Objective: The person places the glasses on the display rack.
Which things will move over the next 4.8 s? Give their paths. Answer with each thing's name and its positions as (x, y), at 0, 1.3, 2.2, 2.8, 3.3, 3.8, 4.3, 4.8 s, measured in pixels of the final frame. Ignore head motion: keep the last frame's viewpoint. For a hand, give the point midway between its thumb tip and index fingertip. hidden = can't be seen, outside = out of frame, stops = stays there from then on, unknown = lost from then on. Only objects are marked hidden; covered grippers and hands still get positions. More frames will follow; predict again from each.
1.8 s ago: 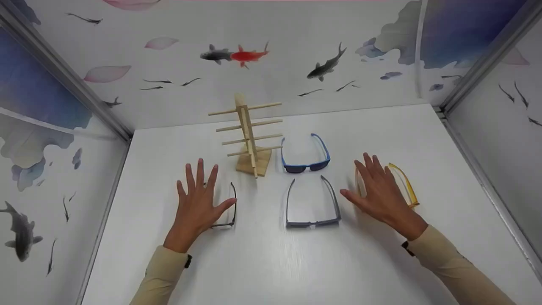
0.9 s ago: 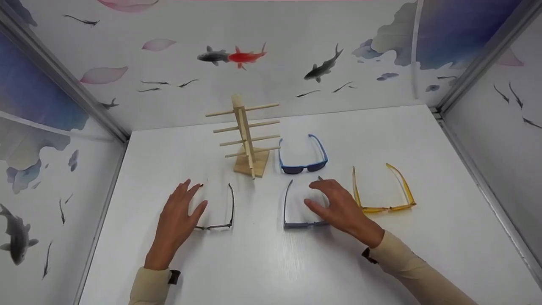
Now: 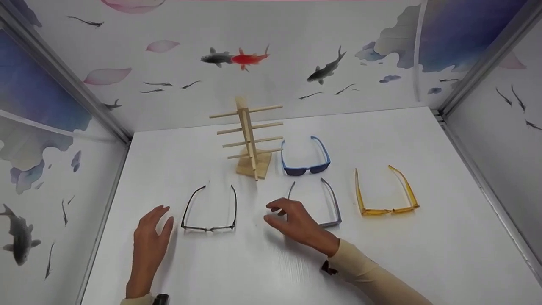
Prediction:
black thin-framed eyeglasses: (208, 230) (209, 230) (210, 229) (215, 232) (221, 234) (232, 232) (241, 223) (253, 213)
left hand: (177, 214) (176, 221) (189, 218) (193, 223) (198, 224) (208, 221) (219, 212) (230, 204)
right hand: (269, 213) (238, 224) (240, 221) (243, 220) (251, 224) (262, 219) (272, 213) (282, 203)

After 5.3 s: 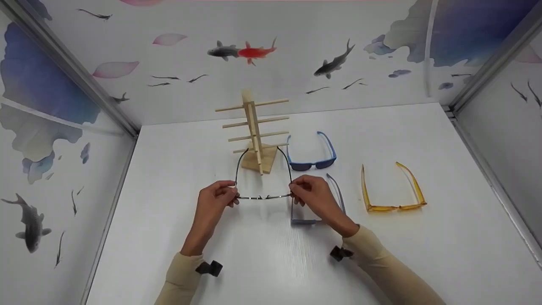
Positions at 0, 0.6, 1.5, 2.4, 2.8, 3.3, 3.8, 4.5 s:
black thin-framed eyeglasses: (263, 197) (264, 188) (262, 175) (262, 170) (261, 169) (261, 165) stops
left hand: (242, 188) (243, 179) (241, 167) (242, 163) (242, 162) (242, 158) (240, 157) (234, 172)
right hand: (293, 188) (292, 179) (288, 166) (288, 160) (288, 160) (287, 157) (289, 153) (307, 160)

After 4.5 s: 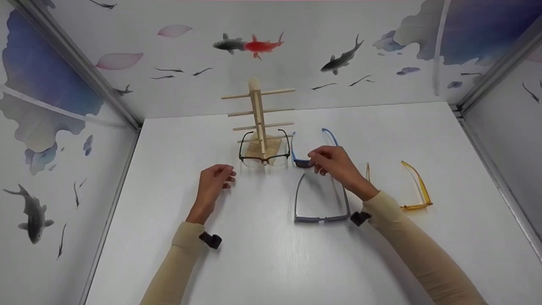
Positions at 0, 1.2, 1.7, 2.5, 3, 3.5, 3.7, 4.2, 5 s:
gray-purple framed glasses: (322, 219) (322, 219) (322, 219) (321, 220) (320, 221) (319, 219) (316, 217) (307, 211) (287, 202)
left hand: (238, 168) (283, 187) (292, 195) (298, 205) (300, 206) (297, 205) (293, 202) (282, 197) (262, 189)
right hand: (312, 157) (351, 189) (350, 200) (347, 207) (347, 208) (348, 206) (346, 204) (337, 197) (318, 187)

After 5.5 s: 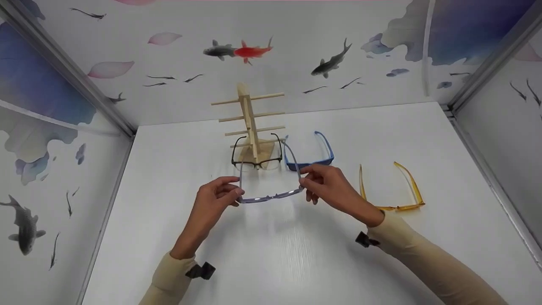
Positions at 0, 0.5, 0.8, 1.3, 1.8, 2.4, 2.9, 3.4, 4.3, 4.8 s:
gray-purple framed glasses: (271, 197) (263, 187) (261, 180) (259, 172) (258, 164) (255, 155) stops
left hand: (247, 186) (239, 177) (237, 171) (235, 162) (234, 153) (233, 145) (233, 144) (234, 143) (228, 159) (242, 175)
right hand: (302, 181) (293, 171) (290, 164) (288, 157) (287, 149) (285, 144) (283, 141) (284, 141) (317, 152) (335, 164)

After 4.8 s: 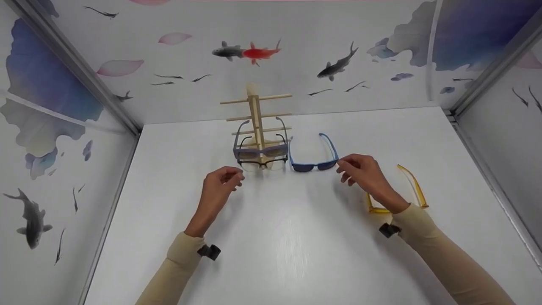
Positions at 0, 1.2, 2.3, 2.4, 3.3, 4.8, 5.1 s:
yellow framed glasses: (400, 209) (400, 209) (400, 209) (400, 209) (398, 210) (387, 209) (381, 209)
left hand: (248, 174) (303, 190) (337, 201) (342, 201) (365, 201) (359, 197) (355, 197)
right hand: (340, 165) (382, 177) (429, 192) (429, 193) (421, 197) (414, 195) (409, 193)

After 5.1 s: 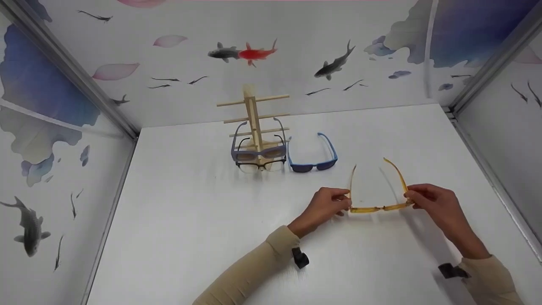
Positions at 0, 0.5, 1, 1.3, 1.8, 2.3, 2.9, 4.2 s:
yellow framed glasses: (381, 208) (369, 207) (354, 206) (347, 205) (337, 202) (329, 196) (318, 187) (288, 184)
left hand: (354, 197) (343, 195) (329, 191) (322, 190) (314, 186) (305, 179) (290, 171) (259, 169)
right hand: (409, 192) (398, 191) (384, 190) (376, 191) (368, 189) (361, 182) (352, 172) (324, 167)

